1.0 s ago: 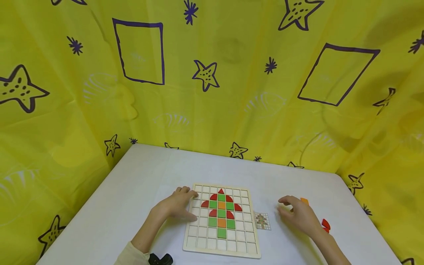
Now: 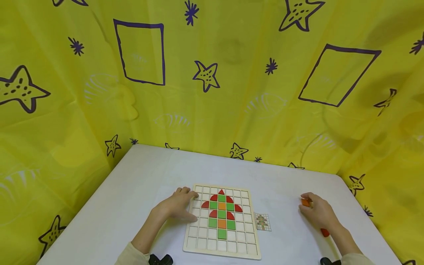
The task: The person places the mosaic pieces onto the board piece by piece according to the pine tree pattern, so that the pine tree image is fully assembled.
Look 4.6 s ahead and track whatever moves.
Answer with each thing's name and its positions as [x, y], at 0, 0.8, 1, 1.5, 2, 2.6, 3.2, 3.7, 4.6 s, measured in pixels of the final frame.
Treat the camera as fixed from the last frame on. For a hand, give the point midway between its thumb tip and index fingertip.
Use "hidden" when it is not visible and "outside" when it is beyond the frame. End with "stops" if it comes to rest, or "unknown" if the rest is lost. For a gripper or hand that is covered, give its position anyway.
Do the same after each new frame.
orange square mosaic tile: [305, 202] [303, 204] [300, 204] [283, 205] [266, 210] [249, 220] [233, 236] [224, 244] [223, 245]
right hand: [305, 202] [303, 204] [300, 205] [285, 206] [269, 212] [251, 224] [232, 239] [223, 248] [222, 250]

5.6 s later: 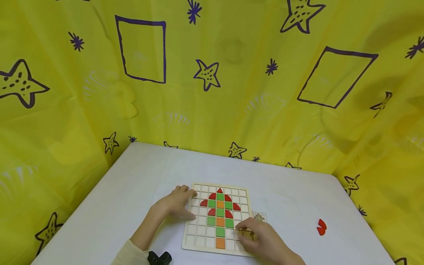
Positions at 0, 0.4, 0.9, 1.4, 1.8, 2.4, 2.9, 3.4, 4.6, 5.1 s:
red quarter-circle mosaic tile: [321, 231] [321, 231] [321, 231] [321, 230] [321, 230] [320, 228] [312, 226] [287, 218] [245, 222] [238, 223]
right hand: [239, 235] [267, 225] [300, 218] [320, 226] [322, 231] [320, 229] [311, 226] [288, 219] [246, 224] [238, 226]

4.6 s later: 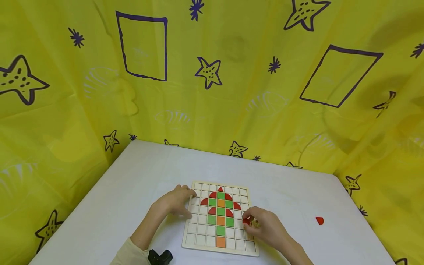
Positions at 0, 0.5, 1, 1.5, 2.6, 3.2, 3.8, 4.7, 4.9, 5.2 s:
red quarter-circle mosaic tile: [320, 220] [320, 220] [320, 220] [320, 220] [324, 220] [322, 221] [305, 217] [300, 223] [299, 222] [294, 221]
right hand: [247, 223] [239, 225] [243, 223] [271, 217] [322, 220] [320, 224] [308, 219] [306, 226] [304, 227] [299, 226]

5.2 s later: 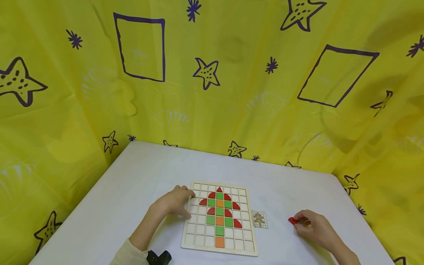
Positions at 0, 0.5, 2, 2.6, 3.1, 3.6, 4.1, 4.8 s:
red quarter-circle mosaic tile: [293, 220] [277, 216] [234, 215] [218, 218] [208, 219] [202, 219] stops
right hand: [298, 226] [283, 220] [240, 220] [224, 222] [214, 223] [208, 223] stops

